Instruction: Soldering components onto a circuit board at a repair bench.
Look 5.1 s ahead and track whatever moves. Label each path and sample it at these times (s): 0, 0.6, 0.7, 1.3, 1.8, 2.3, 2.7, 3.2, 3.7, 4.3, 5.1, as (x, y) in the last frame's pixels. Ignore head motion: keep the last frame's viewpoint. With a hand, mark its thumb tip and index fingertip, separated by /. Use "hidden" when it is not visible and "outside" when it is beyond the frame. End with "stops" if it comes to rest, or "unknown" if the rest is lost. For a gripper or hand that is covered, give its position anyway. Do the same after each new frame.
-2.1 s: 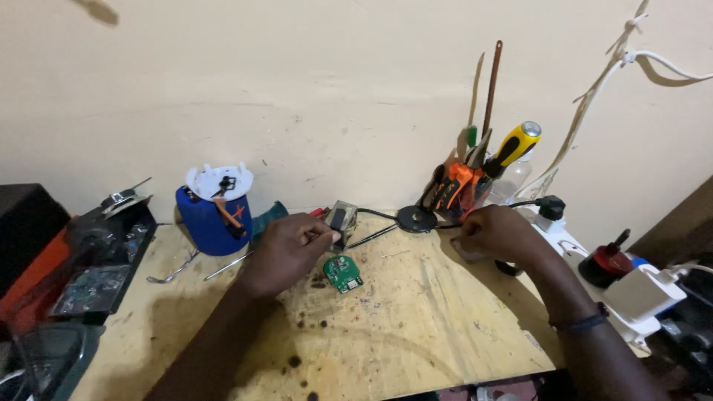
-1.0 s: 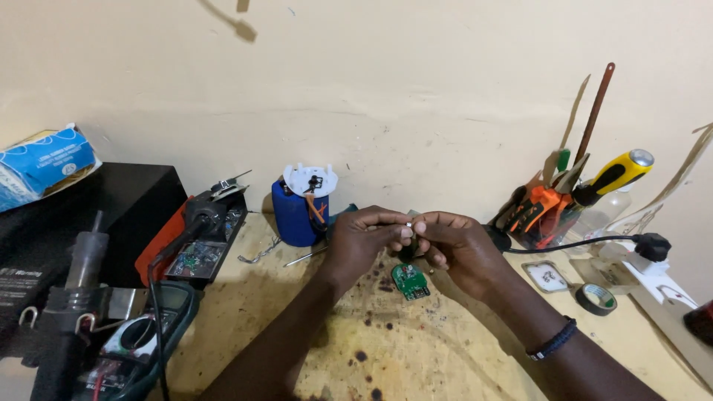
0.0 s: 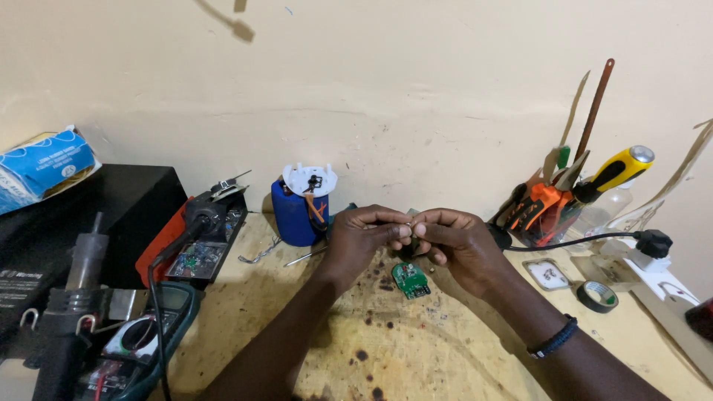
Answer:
right hand: (416, 227)/(410, 222) (416, 230)/(410, 223) (416, 230)/(411, 223) (425, 242)/(422, 240) (518, 252)/(516, 251) (559, 267)/(552, 264) (561, 267)/(548, 266) (563, 265)/(551, 262) (562, 267)/(546, 268) (568, 273)/(548, 273) (562, 270)/(548, 269)

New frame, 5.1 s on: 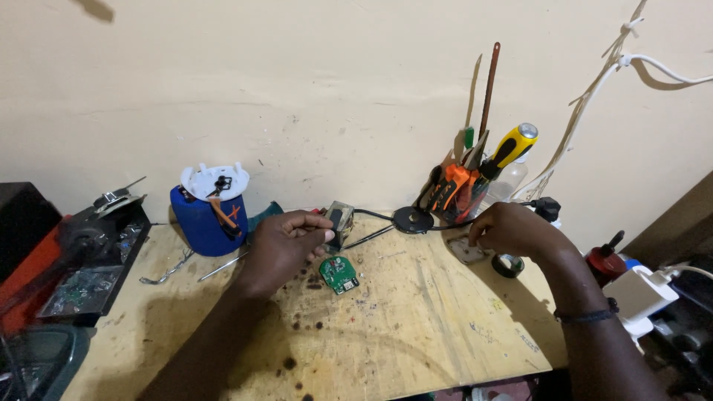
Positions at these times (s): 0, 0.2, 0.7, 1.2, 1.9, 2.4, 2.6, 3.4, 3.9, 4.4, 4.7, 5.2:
small green circuit board: (339, 274) (339, 274) (339, 274) (339, 274) (339, 274) (339, 274) (339, 274) (339, 274) (339, 274) (340, 272) (337, 265) (310, 219)
left hand: (323, 232)/(331, 224) (325, 234)/(331, 225) (324, 234)/(332, 225) (324, 233)/(332, 224) (331, 224)/(328, 203) (325, 218)/(329, 206) (327, 221)/(331, 207) (329, 226)/(335, 216) (330, 249)/(337, 238) (335, 283)/(338, 253) (342, 282)/(343, 252) (317, 217)/(313, 206)
right hand: (479, 244)/(468, 244) (479, 249)/(464, 250) (487, 238)/(469, 237) (459, 239)/(459, 239) (337, 215)/(332, 216) (339, 221)/(333, 218) (338, 222)/(333, 218) (343, 226)/(338, 223) (373, 266)/(385, 259) (373, 272)/(366, 267) (371, 276)/(369, 271) (349, 229)/(350, 222)

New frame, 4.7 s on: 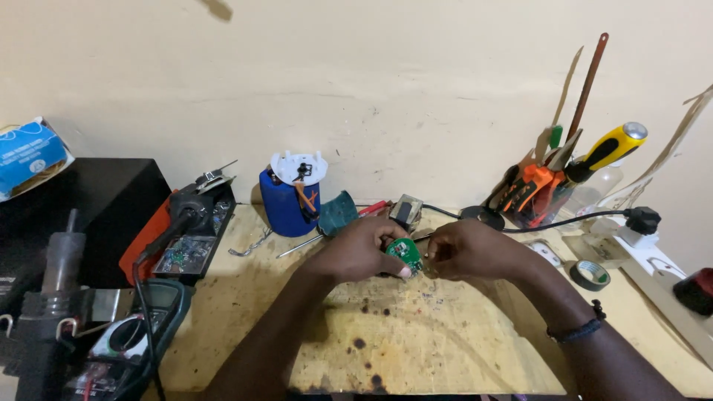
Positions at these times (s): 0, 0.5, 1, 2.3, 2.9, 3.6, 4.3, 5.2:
small green circuit board: (405, 256) (382, 209) (388, 203) (401, 203) (401, 203) (398, 206) (386, 205) (395, 209)
left hand: (411, 273)/(412, 244) (392, 208)/(385, 198) (393, 198)/(387, 197) (407, 205)/(402, 193) (408, 203)/(402, 193) (401, 204)/(395, 203) (388, 203)/(381, 199) (396, 210)/(388, 200)
right hand: (438, 271)/(435, 266) (420, 223)/(421, 215) (413, 220)/(411, 216) (418, 223)/(425, 206) (418, 223)/(423, 208) (417, 226)/(421, 211) (400, 269)/(399, 262) (417, 224)/(421, 209)

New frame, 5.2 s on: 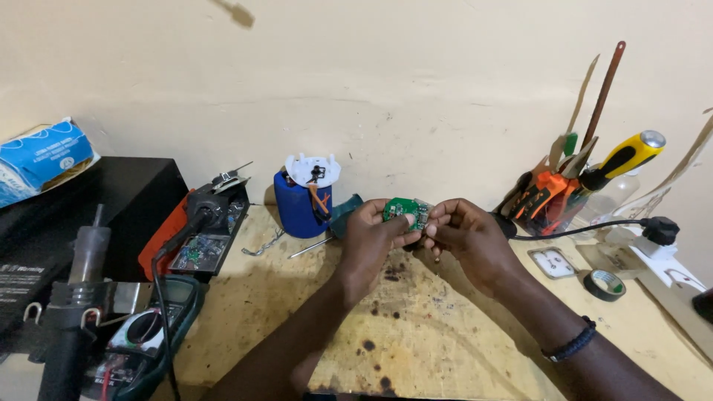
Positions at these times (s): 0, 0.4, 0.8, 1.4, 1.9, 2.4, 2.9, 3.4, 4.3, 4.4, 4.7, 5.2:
left hand: (407, 215)/(400, 205) (409, 215)/(401, 205) (415, 217)/(406, 203) (413, 220)/(401, 180) (417, 227)/(410, 175) (411, 228)/(399, 177) (417, 225)/(407, 171) (416, 224)/(407, 169) (415, 228)/(414, 172) stops

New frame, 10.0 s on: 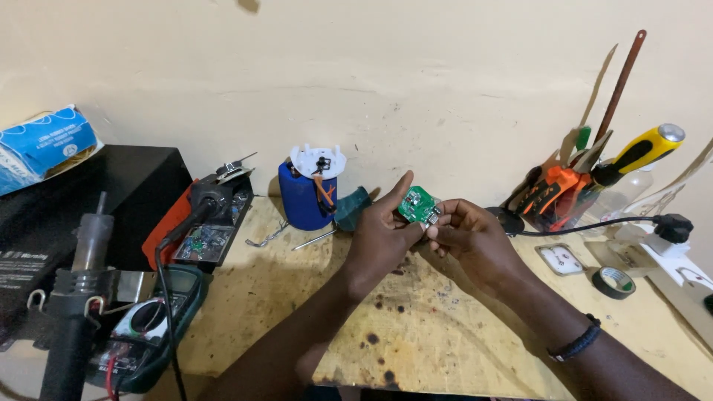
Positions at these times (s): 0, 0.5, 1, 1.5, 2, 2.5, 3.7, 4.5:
small green circuit board: (419, 207) (415, 206) (414, 211) (410, 212) (402, 208) (405, 229) (413, 221) (413, 224)
left hand: (416, 223)/(406, 171) (424, 222)/(406, 172) (415, 224)/(403, 191) (415, 226)/(407, 198) (394, 207)/(393, 189) (402, 218)/(404, 206) (417, 207)/(420, 196) (421, 207)/(423, 196)
right hand: (431, 232)/(430, 215) (431, 229)/(432, 215) (434, 226)/(436, 205) (427, 230)/(421, 221) (422, 243)/(418, 236) (421, 255)/(420, 248) (420, 237)/(416, 229) (424, 230)/(418, 218)

